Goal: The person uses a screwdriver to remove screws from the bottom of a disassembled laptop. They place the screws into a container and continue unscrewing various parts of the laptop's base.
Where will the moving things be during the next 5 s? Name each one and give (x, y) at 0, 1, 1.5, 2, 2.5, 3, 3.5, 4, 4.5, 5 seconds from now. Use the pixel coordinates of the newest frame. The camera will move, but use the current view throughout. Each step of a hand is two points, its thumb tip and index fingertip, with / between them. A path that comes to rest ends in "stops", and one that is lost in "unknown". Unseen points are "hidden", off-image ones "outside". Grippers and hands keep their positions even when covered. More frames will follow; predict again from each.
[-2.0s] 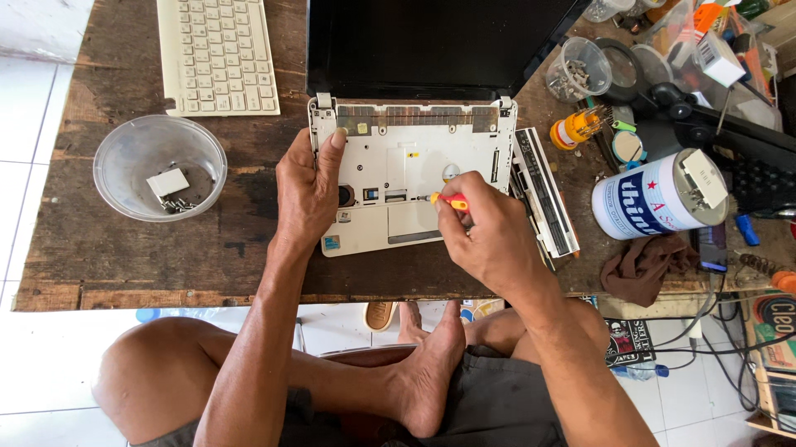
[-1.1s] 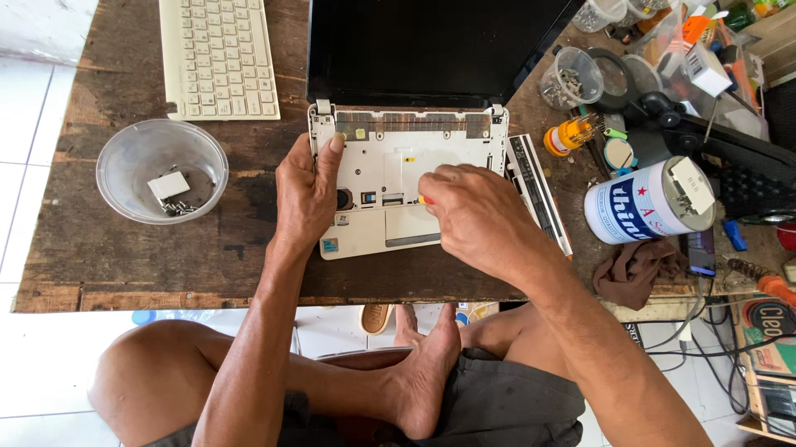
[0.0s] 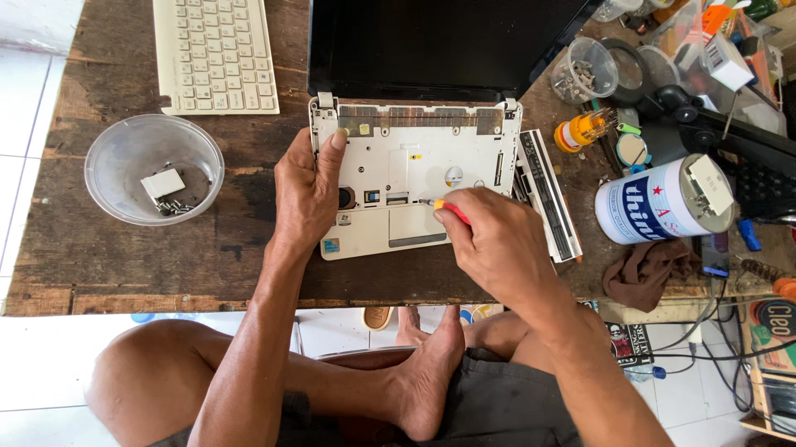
white laptop with black screen: (415, 120) (417, 121) (416, 121) (413, 121) (416, 122) (412, 120) (414, 120) (415, 121) (423, 119) (431, 126)
red and yellow screwdriver: (449, 209) (466, 222) (447, 214) (450, 209) (454, 204) (457, 204) (464, 199) (499, 212) (527, 187) (542, 192)
small metal screwdriver bit: (422, 201) (434, 204) (421, 201) (421, 201) (422, 202) (421, 200) (422, 200) (458, 187) (527, 148) (555, 157)
left hand: (338, 142)/(344, 152) (336, 140)/(342, 154) (336, 141)/(345, 154) (334, 139)/(342, 155) (333, 138)/(343, 151) (334, 140)/(343, 154) (331, 138)/(343, 154) (326, 132)/(341, 152) (368, 142)/(356, 150) (324, 141)/(333, 156)
right hand: (441, 210)/(442, 209) (465, 228)/(466, 216) (440, 215)/(441, 212) (445, 210)/(435, 220) (438, 201)/(437, 205) (440, 204)/(433, 188) (441, 193)/(440, 182) (496, 220)/(502, 201) (515, 189)/(514, 181) (533, 197)/(529, 194)

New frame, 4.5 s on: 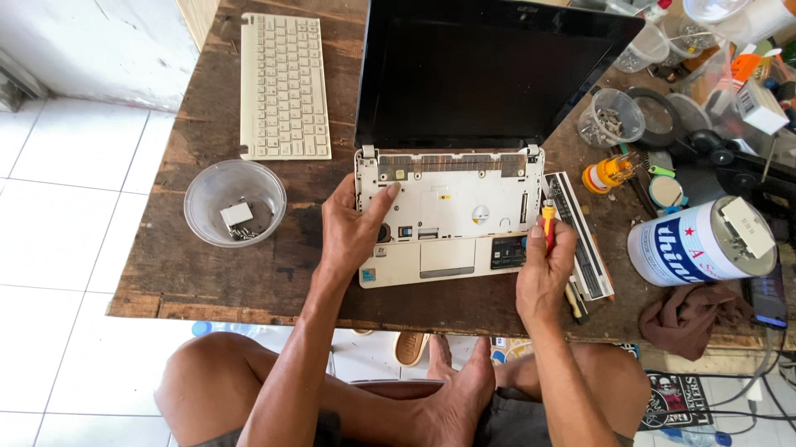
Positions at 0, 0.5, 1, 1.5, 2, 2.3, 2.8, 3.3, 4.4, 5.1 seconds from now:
red and yellow screwdriver: (549, 225) (564, 230) (580, 250) (576, 250) (578, 248) (558, 245) (527, 241) (528, 240) (485, 249) (483, 246)
small metal screwdriver bit: (547, 190) (575, 198) (615, 231) (611, 229) (611, 228) (571, 219) (517, 208) (521, 207) hidden hidden
left hand: (402, 184)/(392, 190) (365, 183)/(372, 195) (346, 178)/(362, 204) (347, 178)/(362, 205) (358, 182)/(375, 205) (368, 184)/(370, 189) (377, 188)/(360, 188) (391, 199)/(365, 164) (465, 249)/(464, 243) (463, 246)/(459, 240)
right hand: (537, 227)/(537, 219) (555, 234)/(551, 232) (552, 250)/(566, 246) (551, 251)/(561, 245) (547, 248)/(558, 241) (538, 248)/(544, 238) (521, 251)/(525, 239) (525, 250)/(526, 234) (477, 263)/(494, 221) (599, 172)/(671, 154)

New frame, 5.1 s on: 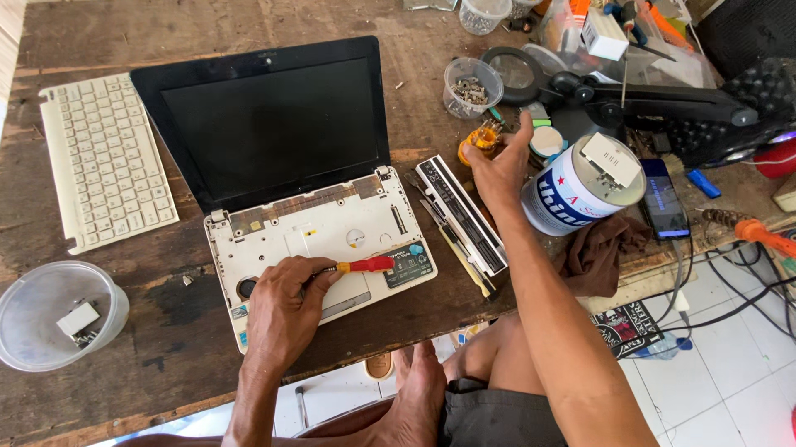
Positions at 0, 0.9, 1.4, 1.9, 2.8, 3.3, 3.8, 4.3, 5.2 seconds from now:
orange screwdriver bit holder: (480, 143) (476, 146) (476, 145) (476, 146) (476, 147) (476, 145) (474, 146) (469, 155) (469, 155)
right hand: (467, 147)/(525, 110) (460, 158)/(506, 120) (457, 160)/(506, 121) (459, 159)/(505, 121) (454, 160)/(502, 124) (462, 159)/(505, 120) (475, 154)/(493, 125) (482, 143)/(488, 140) (484, 143)/(486, 143)

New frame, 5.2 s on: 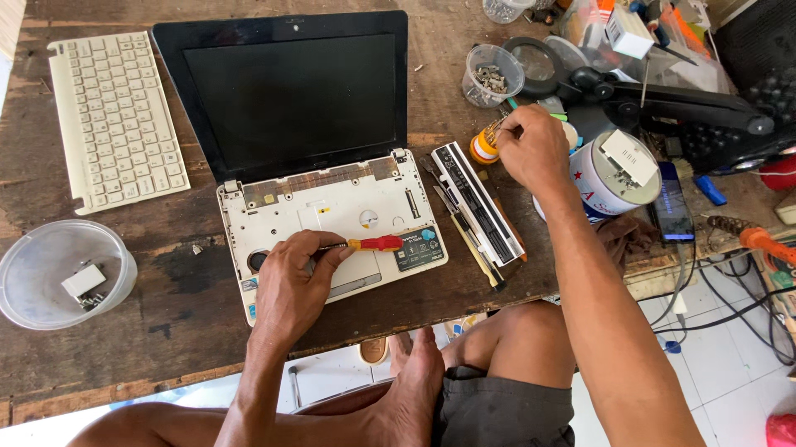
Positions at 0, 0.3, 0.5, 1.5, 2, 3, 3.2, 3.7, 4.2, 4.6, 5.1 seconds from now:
red and yellow screwdriver: (369, 243) (369, 245) (369, 244) (370, 243) (369, 244) (363, 243) (371, 248) (360, 244) (360, 244) (360, 244) (357, 228)
left hand: (349, 246)/(343, 245) (348, 247)/(343, 245) (349, 247)/(343, 246) (348, 246)/(344, 245) (348, 246)/(343, 245) (342, 239)/(337, 236) (371, 214)/(361, 201) (486, 155)/(486, 134) (499, 153)/(485, 129) (467, 177)/(466, 176) (312, 223)/(315, 218)
right hand: (502, 133)/(504, 133) (506, 130)/(505, 135) (505, 132)/(506, 135) (519, 126)/(507, 129) (509, 126)/(499, 131) (505, 127)/(501, 127) (503, 128)/(501, 130) (499, 138)/(501, 135) (522, 99)/(524, 102) (482, 166)/(478, 166) (353, 238)/(352, 224)

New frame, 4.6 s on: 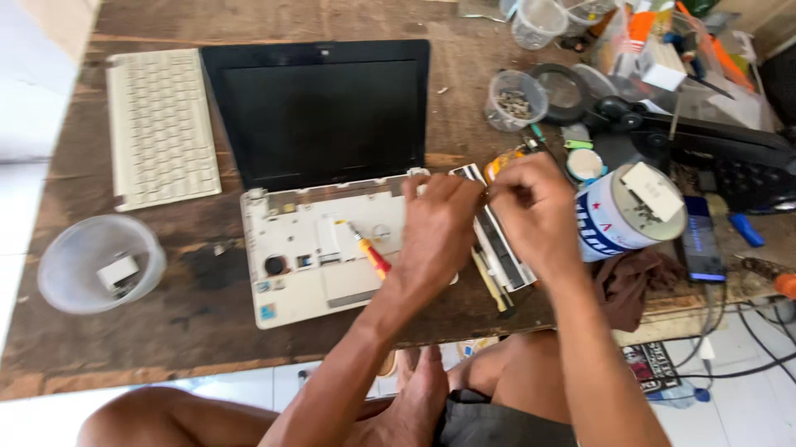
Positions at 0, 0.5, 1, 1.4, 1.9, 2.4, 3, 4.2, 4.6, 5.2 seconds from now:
red and yellow screwdriver: (371, 255) (371, 240) (355, 269) (394, 255) (371, 285) (374, 287) (368, 286) (387, 249) (377, 250) (374, 247)
small metal screwdriver bit: (351, 227) (350, 222) (284, 248) (228, 271) stops
small metal screwdriver bit: hidden hidden hidden hidden (332, 275) (333, 282) (332, 280) (343, 263) stops
left hand: (481, 200)/(480, 198) (327, 233)/(331, 228) (279, 238)/(291, 237) (211, 282)/(214, 276) (325, 274)/(328, 266) (329, 275)/(336, 271) (328, 270)/(337, 269) (353, 285)/(333, 240) stops
right hand: (496, 190)/(492, 190) (366, 250)/(366, 237) (349, 278)/(340, 266) (392, 271)/(387, 255) (366, 295)/(361, 279) (369, 296)/(366, 282) (367, 294)/(356, 285) (376, 248)/(378, 232) (359, 255)/(354, 236) (358, 251)/(356, 236)

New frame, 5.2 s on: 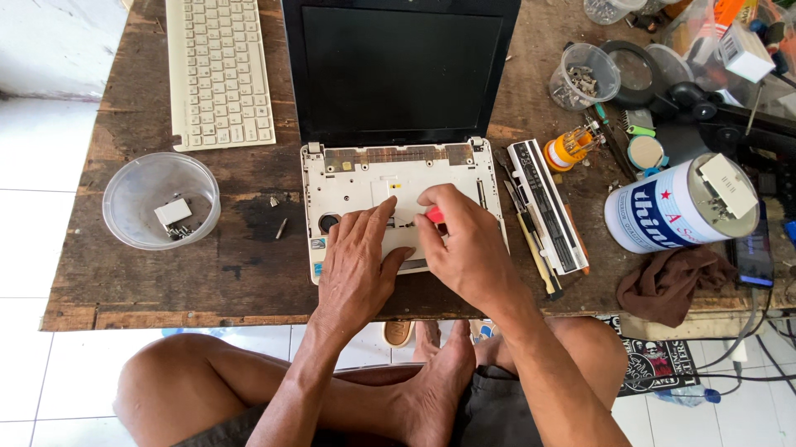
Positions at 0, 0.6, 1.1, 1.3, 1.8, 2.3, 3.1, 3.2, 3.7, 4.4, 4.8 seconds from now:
red and yellow screwdriver: (432, 216) (426, 206) (423, 213) (417, 208) (418, 211) (433, 208) (432, 211) (431, 210) (433, 211) (458, 216) (439, 226)
small metal screwdriver bit: (402, 226) hidden hidden hidden hidden (399, 230) (400, 230) (400, 229) (402, 228) (417, 207) (419, 207)
left hand: (409, 251)/(394, 202) (417, 229)/(412, 236) (401, 226)/(403, 228) (401, 233)/(401, 219) (406, 247)/(393, 220) (412, 245)/(394, 218) (413, 248)/(396, 214) (412, 244)/(395, 213) (414, 242)/(397, 211) (406, 225)/(401, 230) (433, 238)/(424, 246)
right hand: (421, 218)/(422, 202) (405, 199)/(409, 200) (392, 206)/(410, 213) (411, 213)/(407, 199) (407, 214)/(401, 194) (413, 197)/(419, 204) (411, 208)/(410, 191) (416, 211)/(413, 191) (427, 216)/(417, 191) (458, 212)/(464, 212) (431, 239)/(429, 224)

